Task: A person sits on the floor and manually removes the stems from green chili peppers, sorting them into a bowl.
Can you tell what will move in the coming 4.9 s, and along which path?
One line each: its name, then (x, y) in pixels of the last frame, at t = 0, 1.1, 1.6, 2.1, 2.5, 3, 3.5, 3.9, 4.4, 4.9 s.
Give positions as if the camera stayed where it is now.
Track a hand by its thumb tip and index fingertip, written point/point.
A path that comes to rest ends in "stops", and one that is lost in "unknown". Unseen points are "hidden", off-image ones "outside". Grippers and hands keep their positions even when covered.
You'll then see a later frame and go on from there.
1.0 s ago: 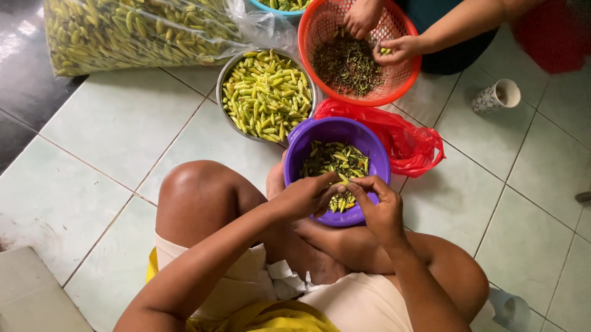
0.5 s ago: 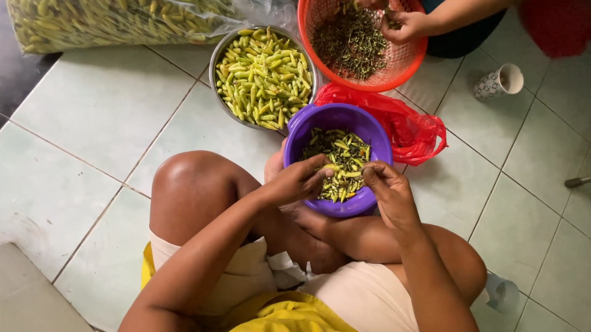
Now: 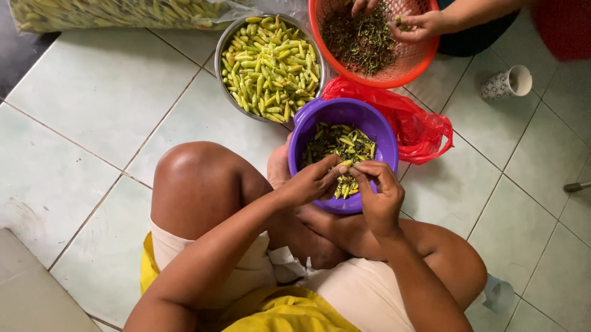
pale green chili pepper: (345, 164) (262, 64) hidden hidden hidden hidden hidden hidden hidden hidden
pale green chili pepper: hidden hidden (356, 150) (343, 166) (343, 171) (326, 144) (310, 118) (301, 103) (304, 114) hidden
left hand: (343, 168)/(344, 177) (260, 73)/(274, 73) (295, 105)/(305, 95) (338, 168)/(342, 172) (335, 174)/(338, 181) (319, 182)/(324, 183) (305, 124)/(306, 119) (297, 114)/(297, 106) (301, 122)/(299, 118) (343, 165)/(347, 156)
right hand: (352, 170)/(357, 168) (352, 139)/(353, 129) (358, 157)/(356, 145) (348, 168)/(349, 163) (347, 177)/(348, 175) (355, 201)/(354, 201) (350, 136)/(352, 126) (334, 170)/(332, 160) (356, 180)/(355, 173) (354, 176)/(353, 173)

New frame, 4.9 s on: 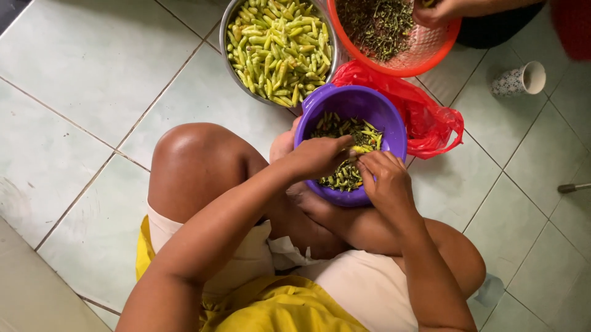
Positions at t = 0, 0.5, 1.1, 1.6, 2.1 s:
pale green chili pepper: (360, 149) (364, 144) (367, 147) (363, 134) (364, 126)
left hand: (346, 154)/(350, 144) (356, 145)/(355, 140) (357, 148)/(362, 140) (356, 133)/(352, 150) (359, 131)/(354, 141)
right hand: (357, 165)/(356, 162) (362, 156)/(364, 154) (366, 152)/(360, 149) (373, 149)/(377, 147) (366, 143)/(366, 142)

